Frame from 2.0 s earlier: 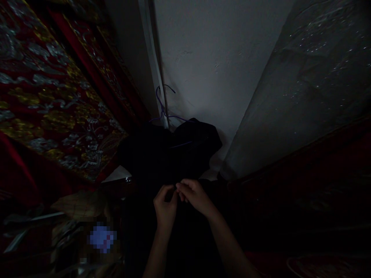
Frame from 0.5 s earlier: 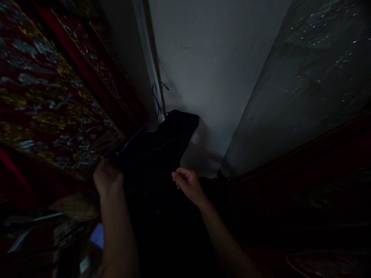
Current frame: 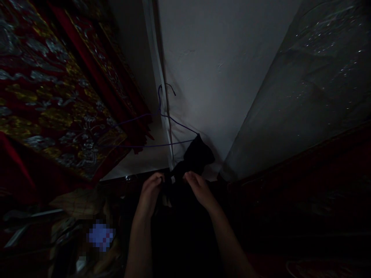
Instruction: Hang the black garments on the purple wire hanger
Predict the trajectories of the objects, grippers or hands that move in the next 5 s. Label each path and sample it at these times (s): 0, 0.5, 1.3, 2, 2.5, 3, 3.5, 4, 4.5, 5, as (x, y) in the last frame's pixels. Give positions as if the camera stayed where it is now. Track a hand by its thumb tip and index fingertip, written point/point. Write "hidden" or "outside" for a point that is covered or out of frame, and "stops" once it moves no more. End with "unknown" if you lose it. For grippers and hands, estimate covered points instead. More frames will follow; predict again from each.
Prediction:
black short-sleeved shirt: (181, 197) (182, 203) (174, 190) (174, 186) (184, 174) (183, 171) (183, 170) (178, 186) (171, 211) (182, 172)
purple wire hanger: (159, 129) (159, 129) (159, 129) (176, 128) (171, 124) (165, 124) (168, 113) (136, 135) (142, 188) (190, 114)
left hand: (162, 178)/(163, 181) (171, 185)/(174, 187) (150, 187)/(151, 187) (143, 141)/(148, 131) (129, 136)/(132, 135) (128, 147)/(131, 142) (127, 134)/(122, 119) (128, 132)/(132, 129) (142, 186)/(150, 178) (125, 154)/(123, 143)
right hand: (185, 173)/(185, 184) (184, 164)/(178, 161) (183, 144)/(179, 145) (196, 155)/(191, 148) (218, 129)/(216, 130) unknown

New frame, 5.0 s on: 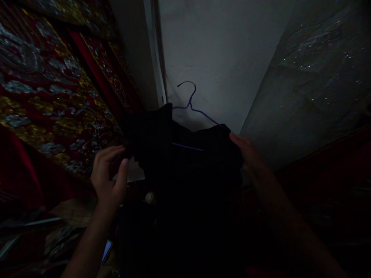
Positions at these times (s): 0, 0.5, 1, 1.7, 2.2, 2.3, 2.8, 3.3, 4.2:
black short-sleeved shirt: (183, 178) (174, 184) (174, 175) (170, 176) (173, 176) (175, 176) (171, 177) (178, 183) (184, 197)
purple wire hanger: (190, 124) (172, 137) (173, 130) stops
left hand: (129, 160)/(127, 150) (167, 177)/(168, 167) (177, 193)/(172, 182) (175, 200)/(177, 201) (181, 196)/(179, 193) (171, 174)/(169, 163) (133, 138)/(135, 138) (147, 171)/(150, 172) (170, 198)/(173, 196)
right hand: (225, 134)/(221, 139) (211, 141)/(209, 148) (202, 172)/(203, 172) (176, 187)/(177, 198) (175, 138)/(174, 149) (174, 144)/(173, 154) (175, 161)/(176, 171) (186, 178)/(187, 189) (184, 152)/(176, 143)

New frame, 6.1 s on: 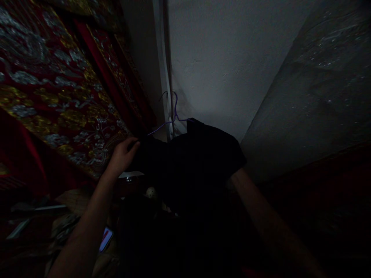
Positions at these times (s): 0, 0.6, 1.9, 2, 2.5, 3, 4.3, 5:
black short-sleeved shirt: (188, 176) (189, 187) (175, 177) (174, 176) (174, 173) (175, 173) (176, 172) (166, 174)
purple wire hanger: (175, 127) (158, 143) (167, 129) (167, 129) (172, 128) (171, 124) stops
left hand: (140, 142)/(141, 140) (149, 136)/(166, 140) (168, 183)/(171, 176) (170, 182)/(173, 172) (174, 184)/(172, 187) (172, 199)/(171, 192) (174, 161)/(172, 148) unknown
right hand: (232, 136)/(217, 140) (222, 179)/(214, 174) (217, 133)/(215, 138) (216, 132)/(213, 137) (218, 137)/(220, 136) (171, 195)/(175, 199) (179, 139)/(179, 149) (176, 176)/(177, 186)

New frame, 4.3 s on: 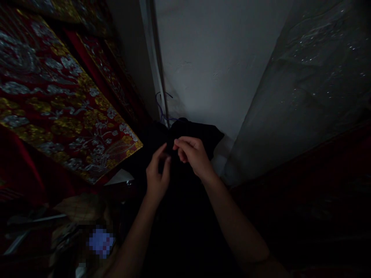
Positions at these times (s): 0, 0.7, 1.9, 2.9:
black short-sleeved shirt: (174, 171) (164, 174) (169, 180) (179, 197)
right hand: (175, 139)/(175, 149) (174, 176)/(176, 185) (175, 183)/(178, 193) (177, 151)/(171, 138)

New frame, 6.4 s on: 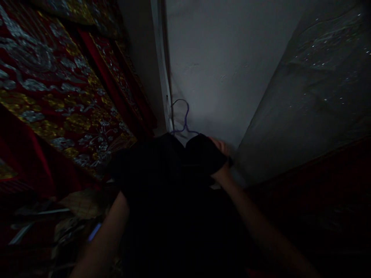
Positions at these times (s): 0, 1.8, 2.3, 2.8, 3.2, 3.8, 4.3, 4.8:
black short-sleeved shirt: (171, 185) (167, 174) (167, 173) (174, 173) (173, 171) (175, 172) (174, 175) (181, 215)
purple wire hanger: (185, 137) (175, 129) stops
left hand: (149, 153)/(160, 151) (161, 197)/(163, 195) (152, 192)/(137, 185) (181, 195)/(181, 194) (176, 178)/(176, 174) (156, 137)/(157, 138) (140, 174)/(142, 179) (174, 174)/(176, 175)
right hand: (206, 152)/(208, 139) (181, 186)/(178, 184) (184, 188)/(183, 198) (183, 176)/(181, 183) (179, 137)/(177, 146) (177, 157)/(179, 165) (181, 182)/(179, 190) (175, 189)/(170, 183)

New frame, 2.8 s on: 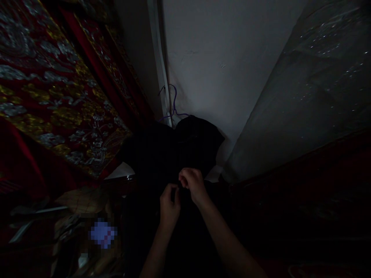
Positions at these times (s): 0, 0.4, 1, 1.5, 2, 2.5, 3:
black short-sleeved shirt: (173, 168) (172, 166) (175, 167) (173, 171) (181, 211) (179, 191) (176, 183)
purple wire hanger: (175, 124) (175, 124) (175, 124) (175, 124) (175, 124) (175, 124) (185, 128)
left hand: (180, 190)/(181, 190) (175, 173)/(175, 169) (154, 132)/(154, 133) (139, 171)/(141, 175) (173, 170)/(175, 171) (165, 179)/(168, 176) (142, 168)/(143, 169)
right hand: (183, 171)/(181, 179) (178, 132)/(176, 141) (176, 153)/(178, 160) (181, 178)/(179, 186) (175, 185)/(169, 179) (176, 137)/(176, 141) (201, 141)/(209, 149)

